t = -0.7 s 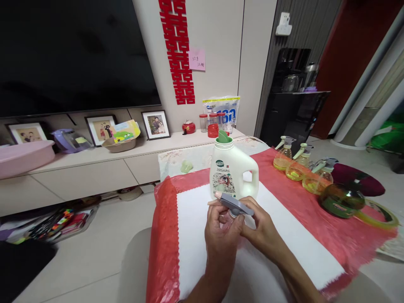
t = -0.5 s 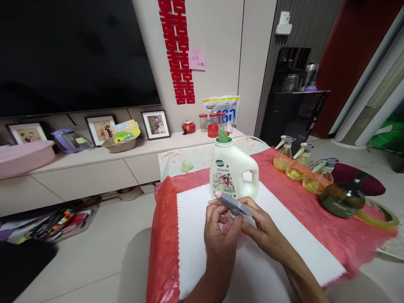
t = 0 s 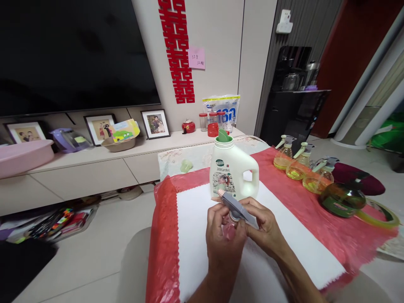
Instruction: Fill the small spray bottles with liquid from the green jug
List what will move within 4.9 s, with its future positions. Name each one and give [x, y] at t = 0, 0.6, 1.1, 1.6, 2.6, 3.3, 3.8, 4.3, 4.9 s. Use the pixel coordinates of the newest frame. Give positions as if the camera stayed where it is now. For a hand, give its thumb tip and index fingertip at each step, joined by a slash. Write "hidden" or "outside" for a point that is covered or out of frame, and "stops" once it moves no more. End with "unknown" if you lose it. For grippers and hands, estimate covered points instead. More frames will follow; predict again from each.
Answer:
clear pink spray bottle: [230, 230] [231, 229] [232, 230] [234, 232] [235, 223] [238, 226] [236, 224] [235, 222] [290, 218]
grey trigger spray head: [237, 208] [237, 207] [236, 205] [236, 205] [236, 202] [245, 193] [238, 188] [235, 191] [313, 189]
left hand: [237, 220]/[233, 207] [238, 217]/[235, 213] [239, 218]/[237, 209] [238, 217]/[239, 208] [237, 216]/[236, 207] [244, 240]/[232, 205] [241, 239]/[229, 205] [236, 228]/[224, 206] [245, 245]/[242, 218]
right hand: [238, 221]/[231, 211] [237, 222]/[232, 211] [237, 221]/[232, 212] [236, 222]/[232, 213] [235, 236]/[225, 208] [241, 231]/[236, 205] [244, 224]/[240, 201] [228, 234]/[238, 197] [285, 219]/[306, 195]

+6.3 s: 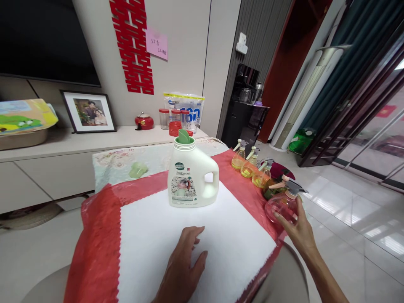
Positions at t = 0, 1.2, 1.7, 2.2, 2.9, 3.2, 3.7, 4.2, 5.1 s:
left hand: [201, 251]/[205, 230] [195, 257]/[204, 234] [191, 241]/[197, 230] [190, 238]/[189, 224] [182, 249]/[178, 212] [183, 248]/[182, 214] [181, 249]/[183, 213] [181, 248]/[185, 214] [182, 251]/[191, 216]
right hand: [276, 212]/[296, 195] [211, 219]/[212, 222] [204, 224]/[206, 235] [206, 228]/[205, 235] [212, 231]/[216, 211] [213, 230]/[217, 209] [212, 229]/[218, 207] [212, 230]/[217, 207] [215, 232]/[211, 206]

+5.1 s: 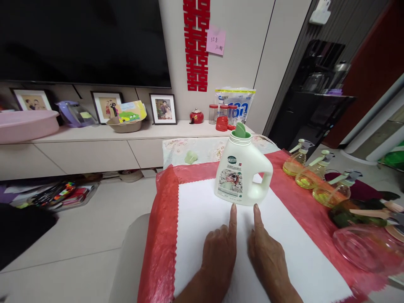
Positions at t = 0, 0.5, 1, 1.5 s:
left hand: [223, 239]/[235, 210] [222, 235]/[235, 211] [225, 244]/[237, 220] [223, 204]/[228, 195]
right hand: [259, 236]/[258, 208] [259, 235]/[256, 207] [254, 233]/[253, 215] [302, 212]/[298, 199]

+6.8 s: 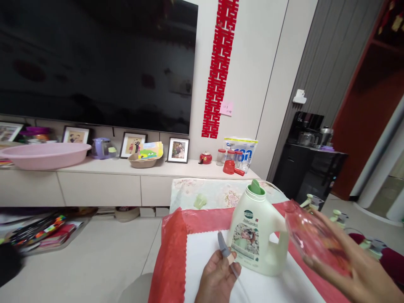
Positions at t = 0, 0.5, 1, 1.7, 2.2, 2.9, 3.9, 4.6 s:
clear pink spray bottle: hidden [292, 198] [286, 193] [284, 189] [285, 185] [284, 183] [281, 179] [278, 174]

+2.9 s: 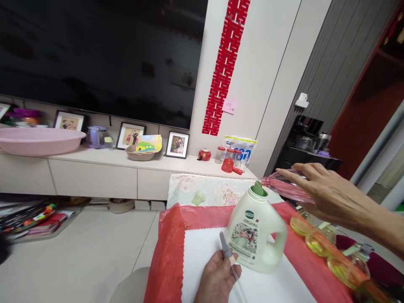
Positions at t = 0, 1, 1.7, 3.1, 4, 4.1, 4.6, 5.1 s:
clear pink spray bottle: [287, 187] [285, 182] [283, 177] outside outside stops
grey trigger spray head: [227, 247] [227, 248] [225, 246] [208, 236] [223, 244] [224, 243] [225, 244] [227, 244]
left hand: [232, 254]/[230, 252] [232, 254]/[230, 252] [229, 253]/[230, 250] [214, 241]/[213, 237] [234, 255]/[232, 246] [234, 255]/[232, 244] [233, 256]/[231, 245] [235, 259]/[234, 249]
right hand: [304, 195]/[278, 172] [299, 181]/[272, 172] [299, 179]/[269, 173] outside/[301, 298] outside/[267, 275] outside/[269, 276] outside/[269, 278] outside/[268, 278]

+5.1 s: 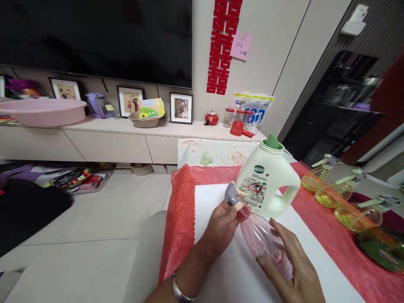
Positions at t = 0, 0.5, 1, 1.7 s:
clear pink spray bottle: [266, 242] [264, 241] [258, 242] [256, 247]
left hand: [240, 207]/[240, 199] [241, 209]/[243, 200] [235, 204]/[240, 201] [231, 201]/[239, 203]
right hand: [264, 252]/[273, 222] [264, 248]/[271, 221] [262, 245]/[266, 221] [275, 231]/[257, 223]

